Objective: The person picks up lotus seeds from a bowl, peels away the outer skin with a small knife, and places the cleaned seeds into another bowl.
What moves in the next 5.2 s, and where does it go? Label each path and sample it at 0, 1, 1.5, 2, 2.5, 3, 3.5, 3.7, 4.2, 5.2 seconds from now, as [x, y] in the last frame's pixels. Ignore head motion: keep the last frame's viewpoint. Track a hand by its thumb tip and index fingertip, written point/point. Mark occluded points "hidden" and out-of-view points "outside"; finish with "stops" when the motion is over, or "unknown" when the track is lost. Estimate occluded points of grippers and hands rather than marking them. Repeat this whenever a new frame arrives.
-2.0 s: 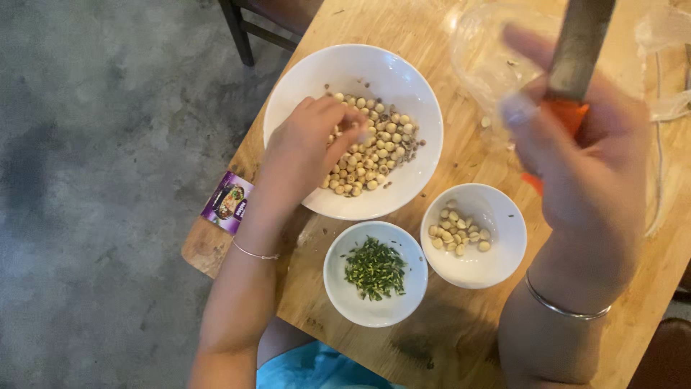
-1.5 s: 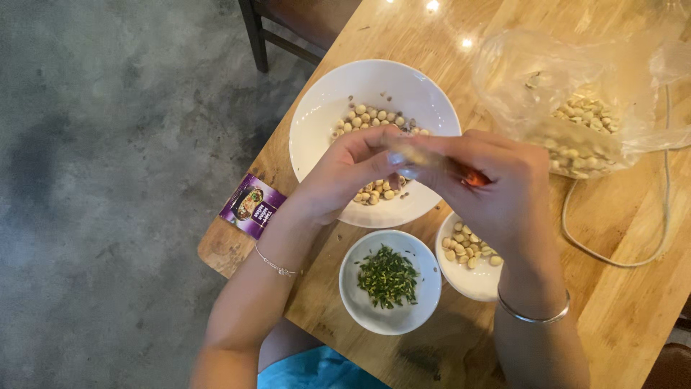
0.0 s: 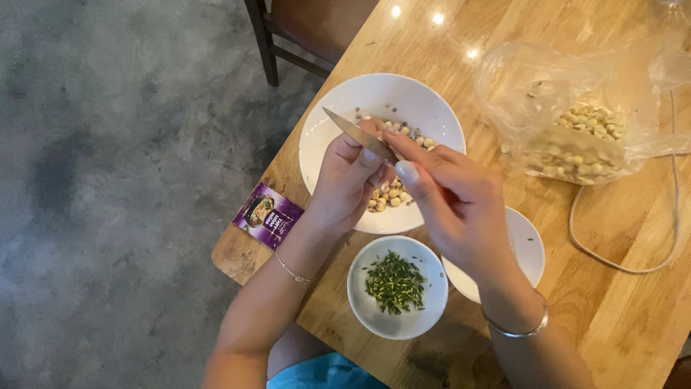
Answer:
small knife with orange handle: [380, 149] [388, 138] [386, 137] [384, 141] [366, 177] [362, 188] [360, 184] [363, 188] [409, 167] [494, 243]
pale lotus seed: [380, 136] [381, 129] [380, 129] [379, 148] [360, 150] [349, 159] [363, 159] [368, 159] [381, 159] [397, 271]
left hand: [370, 148]/[381, 154] [375, 143]/[385, 115] [375, 141]/[383, 113] [373, 150]/[376, 117] [358, 156]/[361, 152] [351, 155]/[344, 160] [366, 173]/[355, 163] [366, 169]/[355, 169] [372, 165]/[383, 156] [385, 265]/[408, 258]
right hand: [404, 169]/[393, 137] [413, 164]/[394, 128] [415, 165]/[394, 128] [403, 169]/[390, 131] [378, 196]/[373, 148] [374, 207]/[362, 154] [380, 204]/[369, 156] [386, 208]/[372, 159] [439, 184]/[404, 149] [541, 284]/[510, 243]

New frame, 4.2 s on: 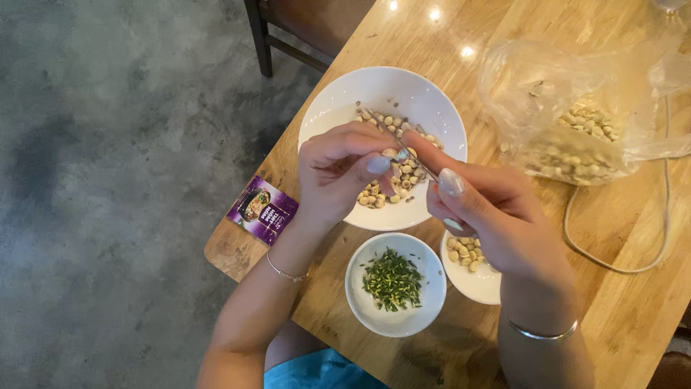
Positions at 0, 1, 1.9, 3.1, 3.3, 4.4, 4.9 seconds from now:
small knife with orange handle: [419, 163] [497, 242] [437, 325] [450, 331] [452, 325] [464, 315] [462, 317]
pale lotus seed: [390, 155] [400, 268] [392, 306] [402, 316] [402, 317] [415, 304] [415, 310]
left hand: [380, 160]/[391, 151] [389, 262]/[411, 256] [396, 315]/[388, 298] [403, 333]/[399, 309] [405, 326]/[405, 309] [407, 310]/[413, 293] [414, 315]/[419, 300]
right hand: [450, 181]/[414, 145] [544, 283]/[513, 242] [473, 354]/[449, 321] [468, 351]/[441, 309] [469, 346]/[442, 304] [483, 335]/[457, 295] [483, 334]/[458, 300]

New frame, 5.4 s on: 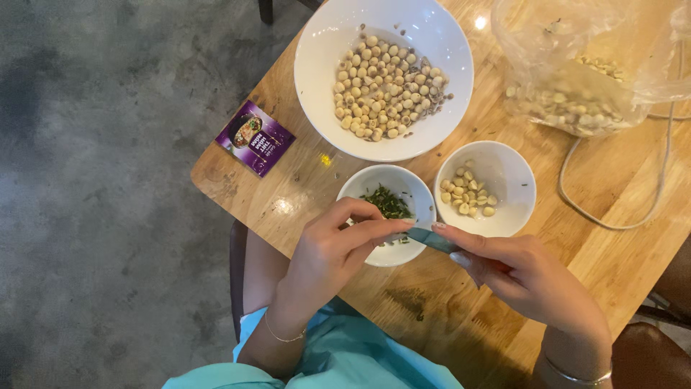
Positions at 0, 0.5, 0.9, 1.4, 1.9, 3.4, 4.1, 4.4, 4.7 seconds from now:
small knife with orange handle: [443, 243] [458, 239] [641, 210] outside [664, 107] [338, 215] [399, 169] [354, 198] [346, 190]
pale lotus seed: [397, 231] [379, 205] hidden hidden hidden hidden hidden hidden hidden
pale lotus seed: hidden hidden hidden hidden [411, 105] [349, 204] [342, 155] [330, 168] [333, 182]
left hand: [388, 239]/[404, 219] [381, 217]/[385, 190] [475, 201]/[492, 160] [385, 88]/[412, 73] [403, 119]/[404, 75] [348, 204]/[347, 181] [331, 168]/[315, 166] [320, 181]/[297, 166] [322, 194]/[283, 161]
right hand: [461, 263]/[440, 226] [480, 262]/[455, 219] [654, 228]/[657, 192] outside [664, 131]/[627, 133] [375, 235]/[360, 188] [414, 176]/[395, 129] [374, 215]/[343, 167] [383, 215]/[346, 170]

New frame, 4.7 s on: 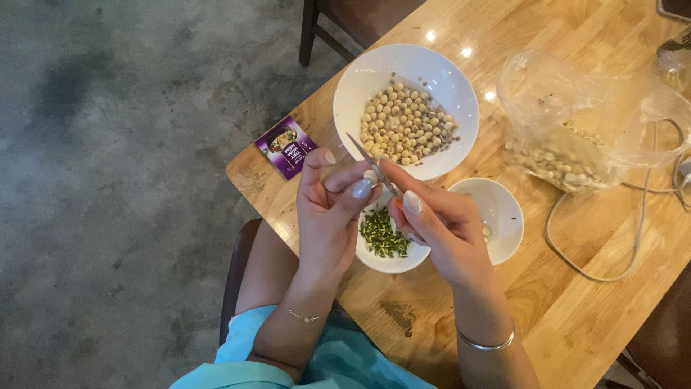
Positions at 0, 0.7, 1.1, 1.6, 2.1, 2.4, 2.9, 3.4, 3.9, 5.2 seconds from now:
small knife with orange handle: [384, 179] [374, 185] [372, 188] [363, 190] [369, 180] [369, 188] [364, 192] [362, 183] [354, 189] [346, 210]
pale lotus seed: [370, 177] [362, 178] [357, 179] [353, 184] [357, 191] [356, 179] [354, 177] [349, 173] [345, 178] [341, 192]
left hand: [360, 184]/[334, 154] [354, 183]/[329, 155] [348, 182]/[323, 155] [345, 187]/[317, 161] [350, 197]/[313, 165] [346, 185]/[326, 148] [353, 183]/[330, 135] [345, 177]/[342, 135] [348, 185]/[326, 151] [344, 206]/[311, 213]
right hand: [411, 200]/[385, 167] [397, 207]/[372, 168] [395, 209]/[370, 172] [389, 212]/[362, 171] [399, 212]/[375, 179] [389, 215]/[366, 172] [379, 212]/[363, 169] [384, 205]/[365, 163] [371, 213]/[355, 174] [370, 236]/[354, 192]

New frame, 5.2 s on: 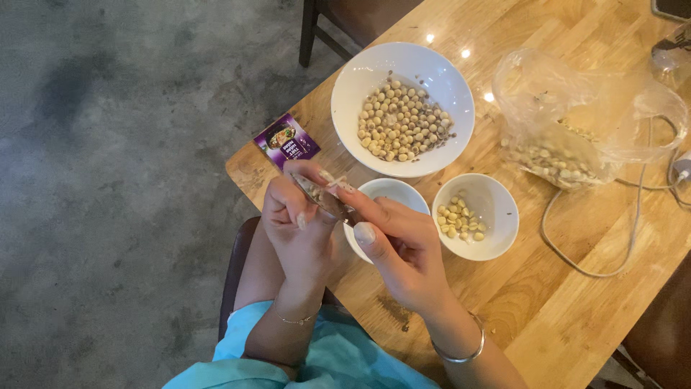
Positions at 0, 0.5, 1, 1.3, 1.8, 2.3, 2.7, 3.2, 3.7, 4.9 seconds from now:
small knife with orange handle: [337, 207] [376, 196] [487, 173] [521, 165] [393, 176] [414, 180] [406, 192] [404, 201] [422, 198] [412, 208]
pale lotus seed: [333, 190] [351, 187] [433, 204] hidden hidden hidden hidden hidden hidden hidden
lotus seed half with green germ: hidden hidden hidden [505, 157] [382, 172] [376, 183] [376, 190] [374, 195] [377, 208] [372, 211]
left hand: [335, 203]/[304, 212] [347, 192]/[323, 212] [417, 210]/[400, 204] [461, 227]/[471, 205] [384, 187]/[381, 165] [366, 186]/[365, 169] [371, 196]/[378, 177] [372, 200]/[377, 188] [378, 204]/[384, 192] [375, 218]/[376, 207]
right hand: [360, 233]/[345, 190] [396, 211]/[373, 180] [517, 188]/[487, 198] [550, 178]/[513, 204] [418, 187]/[387, 179] [385, 201]/[386, 171] [382, 200]/[392, 178] [379, 207]/[383, 191] [388, 217]/[387, 199] [387, 219]/[383, 212]

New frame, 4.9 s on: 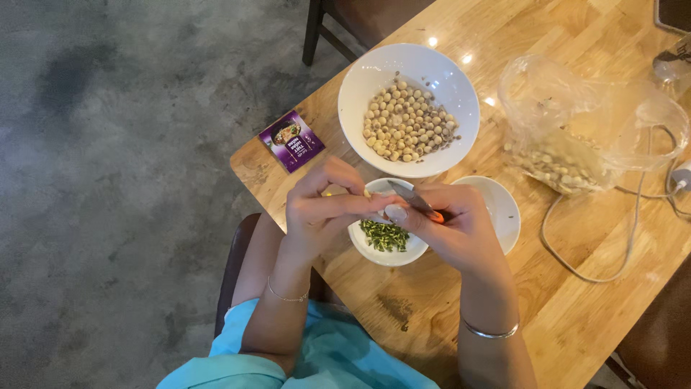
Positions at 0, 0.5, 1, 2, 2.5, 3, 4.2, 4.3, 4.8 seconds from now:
small knife with orange handle: [419, 204] [437, 182] [431, 202] [418, 232] [414, 221] [413, 235] [595, 181] [611, 173] [597, 173]
lotus seed half with green germ: [379, 205] [379, 184] [386, 187] [390, 202] [404, 192] [402, 194] hidden hidden hidden
left hand: [382, 213]/[384, 202] [377, 193]/[383, 172] [379, 192]/[390, 173] [387, 204]/[402, 198] [391, 191]/[412, 187] [393, 196]/[409, 198] [448, 181]/[455, 160] [426, 125]/[436, 109] [397, 109]/[405, 107]
right hand: [394, 214]/[390, 207] [412, 195]/[409, 180] [416, 199]/[411, 171] [417, 212]/[401, 194] [420, 195]/[414, 177] [419, 207]/[411, 188] [558, 163]/[559, 166] [576, 162]/[581, 163] [566, 162]/[574, 155]

